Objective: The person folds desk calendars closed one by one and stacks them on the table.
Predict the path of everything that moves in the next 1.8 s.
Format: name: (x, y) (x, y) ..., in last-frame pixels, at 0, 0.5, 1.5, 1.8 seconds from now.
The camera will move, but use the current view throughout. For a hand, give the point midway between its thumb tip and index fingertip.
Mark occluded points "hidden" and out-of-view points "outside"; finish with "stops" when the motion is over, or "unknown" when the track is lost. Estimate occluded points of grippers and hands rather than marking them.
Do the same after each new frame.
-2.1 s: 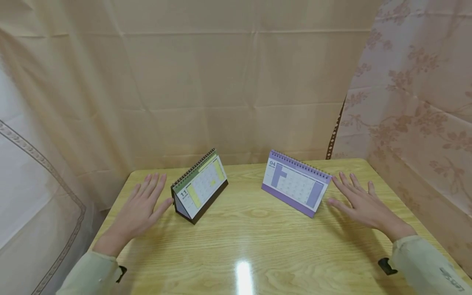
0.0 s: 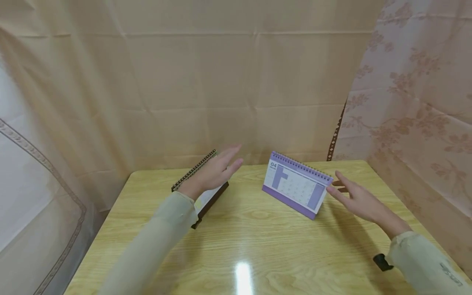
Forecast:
left hand: (243, 152) (256, 150) (278, 152) (281, 153)

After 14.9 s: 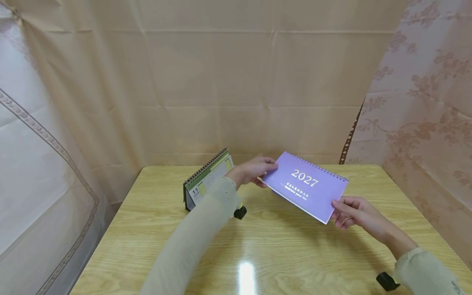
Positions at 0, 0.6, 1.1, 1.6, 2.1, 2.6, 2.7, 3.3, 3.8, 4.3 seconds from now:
left hand: (280, 167) (280, 174) (281, 176) (283, 177) (284, 178) (284, 177) (282, 173) (282, 173) (282, 174) (283, 178)

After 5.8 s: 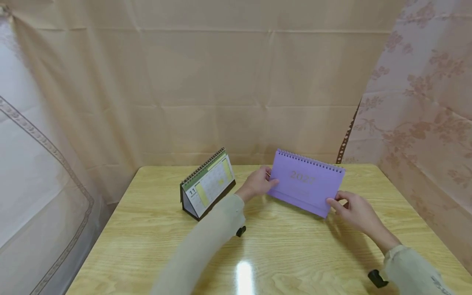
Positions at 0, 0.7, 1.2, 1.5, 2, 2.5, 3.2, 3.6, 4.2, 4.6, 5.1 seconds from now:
purple desk calendar: (305, 184) (289, 187) (273, 196) (263, 201) (255, 206) (257, 204) (258, 202) (257, 203) (258, 204) stops
left hand: (275, 178) (259, 185) (241, 196) (231, 203) (222, 208) (223, 205) (227, 197) (225, 196) (230, 197) stops
right hand: (330, 203) (319, 201) (307, 206) (300, 210) (292, 211) (290, 207) (291, 204) (288, 200) (290, 197) stops

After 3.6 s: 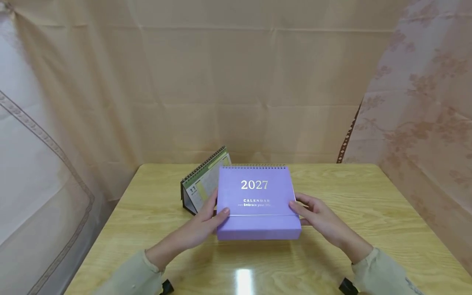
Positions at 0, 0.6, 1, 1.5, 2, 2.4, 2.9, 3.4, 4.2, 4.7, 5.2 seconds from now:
purple desk calendar: (257, 202) (258, 203) (260, 204) (259, 205) (259, 204) (260, 203) (263, 201) (269, 200) (277, 201) stops
left hand: (225, 194) (230, 195) (233, 196) (233, 196) (234, 195) (233, 193) (238, 193) (241, 192) (250, 195) (253, 197) (254, 198)
right hand: (288, 199) (290, 196) (291, 195) (291, 196) (292, 196) (291, 193) (293, 193) (298, 193) (302, 197) stops

